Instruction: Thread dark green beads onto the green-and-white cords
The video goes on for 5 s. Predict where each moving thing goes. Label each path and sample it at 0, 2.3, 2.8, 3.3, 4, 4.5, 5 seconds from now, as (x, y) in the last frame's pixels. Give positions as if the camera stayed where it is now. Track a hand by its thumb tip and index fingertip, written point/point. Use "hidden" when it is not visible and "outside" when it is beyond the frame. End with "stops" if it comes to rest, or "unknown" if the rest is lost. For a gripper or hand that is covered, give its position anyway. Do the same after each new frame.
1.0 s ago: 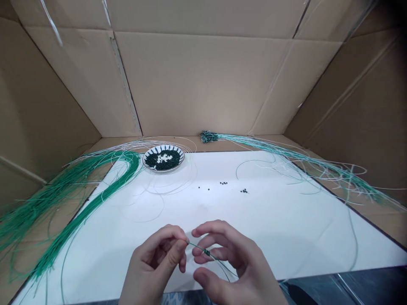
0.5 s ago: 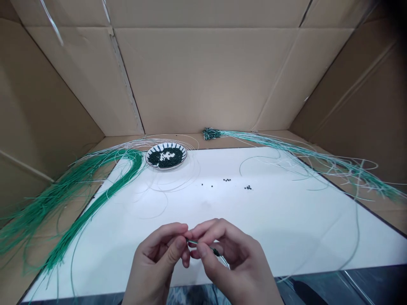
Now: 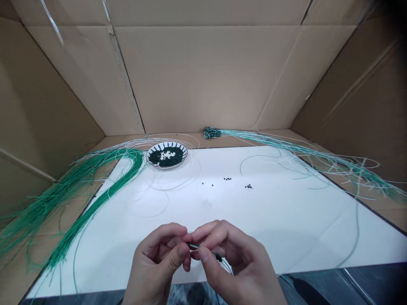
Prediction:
green-and-white cords with threaded beads: (216, 256) (222, 259) (224, 261) (222, 263) (199, 249) (219, 256) (231, 229)
right hand: (193, 252)/(202, 258) (192, 257)/(209, 261) (199, 255)/(209, 265) (202, 254)/(206, 269) (201, 249)/(202, 259) (198, 250)/(200, 250) (233, 226)/(227, 234)

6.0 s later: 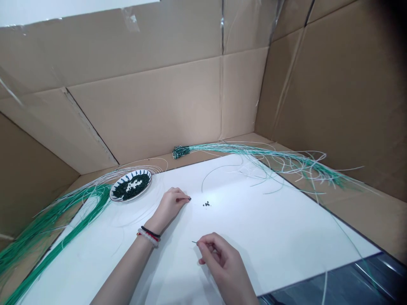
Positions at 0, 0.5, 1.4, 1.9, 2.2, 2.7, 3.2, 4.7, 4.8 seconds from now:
green-and-white cords with threaded beads: (196, 242) (196, 242) (156, 276) (115, 296) (107, 303) outside outside outside outside
pinch of dark green beads: (189, 199) (179, 211) (134, 262) (84, 288) (76, 294) (78, 303) outside outside outside
left hand: (190, 198)/(190, 195) (192, 201)/(192, 197) (138, 255)/(141, 258) (91, 284)/(100, 288) (81, 291)/(91, 297) (84, 300)/(91, 300) (82, 303)/(90, 303) outside/(81, 288) outside/(81, 291)
right hand: (200, 238)/(198, 251) (199, 239)/(197, 250) (143, 266)/(145, 274) (112, 288)/(104, 303) (106, 294)/outside outside outside (88, 304)/outside outside

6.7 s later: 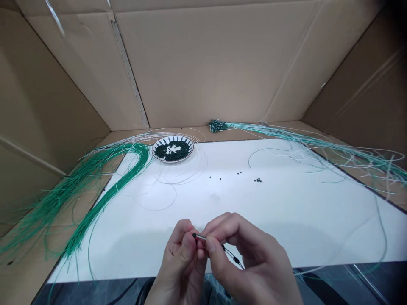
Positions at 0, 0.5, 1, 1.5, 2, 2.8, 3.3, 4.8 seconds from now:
green-and-white cords with threaded beads: (229, 252) (232, 258) (234, 259) (237, 264) (237, 268) (236, 267) (238, 265) (230, 254)
pinch of dark green beads: (194, 235) (196, 239) (197, 241) (201, 246) (201, 250) (200, 249) (206, 252) (192, 239)
left hand: (202, 237)/(190, 227) (199, 232)/(191, 233) (201, 235)/(192, 235) (209, 244)/(194, 239) (210, 246)/(195, 241) (210, 244)/(194, 239) (207, 249)/(193, 243) (203, 234)/(170, 213)
right hand: (207, 240)/(211, 254) (209, 244)/(214, 263) (210, 246)/(217, 263) (213, 254)/(218, 265) (217, 257)/(220, 272) (216, 254)/(219, 271) (218, 258)/(219, 264) (205, 239)/(204, 250)

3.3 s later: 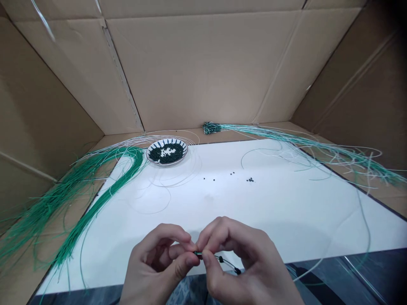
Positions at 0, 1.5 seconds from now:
green-and-white cords with threaded beads: (226, 263) (218, 252)
pinch of dark green beads: (196, 252) (182, 240)
left hand: (197, 250)/(184, 244) (192, 234)/(161, 216)
right hand: (208, 258)/(208, 263) (195, 239)/(194, 250)

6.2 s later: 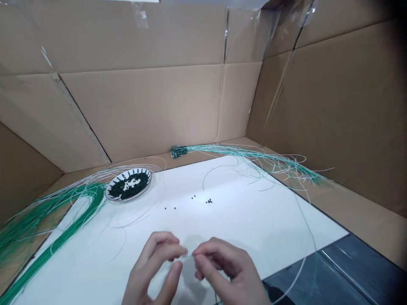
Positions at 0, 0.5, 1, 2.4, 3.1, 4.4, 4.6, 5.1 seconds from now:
green-and-white cords with threaded beads: (194, 255) (237, 221) (237, 221) (135, 281) (110, 294) (114, 295) (113, 298) (114, 295)
pinch of dark green beads: (209, 201) (211, 199) (214, 200) (98, 277) (85, 296) (85, 302) outside (86, 302)
right hand: (195, 249)/(195, 258) (239, 217)/(240, 228) (238, 218)/(239, 229) (122, 283)/(128, 290) (108, 298)/outside (102, 304)/outside outside (89, 302)/(118, 301)

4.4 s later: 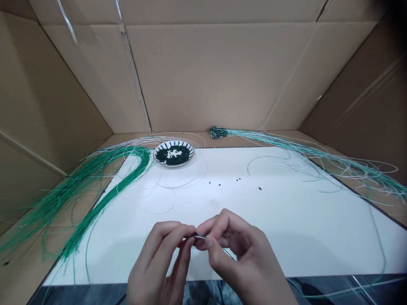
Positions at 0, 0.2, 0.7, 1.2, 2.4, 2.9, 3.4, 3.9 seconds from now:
green-and-white cords with threaded beads: (204, 238) (203, 240) (204, 238) (204, 239) (207, 241) (208, 242) (210, 248) (210, 245)
pinch of dark green beads: (195, 235) (195, 238) (196, 236) (196, 238) (197, 237) (199, 238) (201, 242) (201, 243)
left hand: (184, 238)/(196, 234) (185, 240)/(197, 241) (186, 237)/(196, 241) (188, 237)/(197, 246) (188, 237)/(198, 244) (189, 239)/(199, 245) (192, 242)/(203, 249) (191, 243)/(202, 251)
right hand: (201, 241)/(211, 250) (195, 245)/(210, 247) (195, 236)/(210, 243) (193, 239)/(209, 244) (209, 250)/(212, 254) (210, 254)/(213, 256) (212, 261)/(214, 259) (210, 258)/(214, 258)

